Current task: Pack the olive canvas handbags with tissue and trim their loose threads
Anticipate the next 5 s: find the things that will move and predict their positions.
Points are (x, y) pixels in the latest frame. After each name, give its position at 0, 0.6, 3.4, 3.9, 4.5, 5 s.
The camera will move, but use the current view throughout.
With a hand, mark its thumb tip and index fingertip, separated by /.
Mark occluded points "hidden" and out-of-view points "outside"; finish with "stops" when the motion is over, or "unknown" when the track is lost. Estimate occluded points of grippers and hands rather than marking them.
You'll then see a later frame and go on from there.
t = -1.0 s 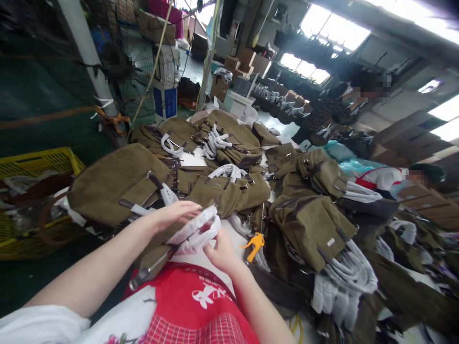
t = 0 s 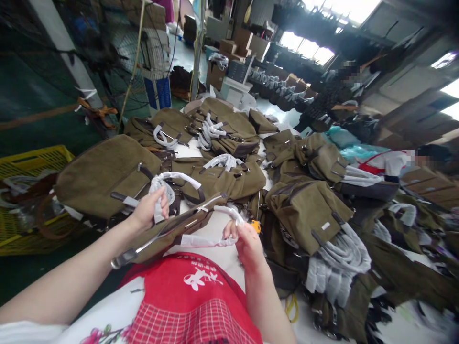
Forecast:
olive canvas handbag with wrapped handles: (166, 236) (178, 245) outside (14, 222) (71, 167) (100, 185)
stack of olive canvas handbags: (108, 178) (108, 178) (108, 178) (108, 178) (113, 190) (117, 202)
orange air blow gun: (255, 227) (255, 227) hidden (221, 230) (235, 225) (235, 225)
left hand: (168, 191)/(164, 210) (187, 208)/(180, 225) outside unknown
right hand: (238, 223)/(234, 238) (210, 236)/(208, 227) unknown

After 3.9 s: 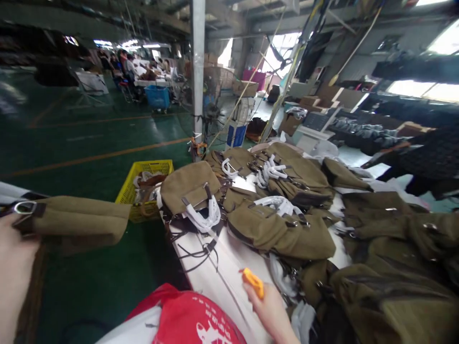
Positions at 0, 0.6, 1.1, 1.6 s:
olive canvas handbag with wrapped handles: (147, 192) (176, 173) (180, 188) (177, 189)
stack of olive canvas handbags: (190, 188) (186, 195) (184, 199) (180, 196)
orange air blow gun: (252, 282) (269, 291) stops
right hand: (249, 288)/(249, 300) (240, 248)/(242, 248) (218, 210)/(211, 212) unknown

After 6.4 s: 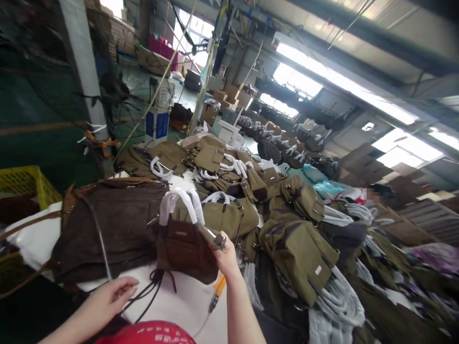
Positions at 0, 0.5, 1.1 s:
olive canvas handbag with wrapped handles: (186, 248) (192, 263) hidden
left hand: (139, 288)/(139, 289) (116, 209)/(125, 206) unknown
right hand: (209, 244)/(210, 242) (228, 261)/(227, 263) (250, 266)/(254, 257)

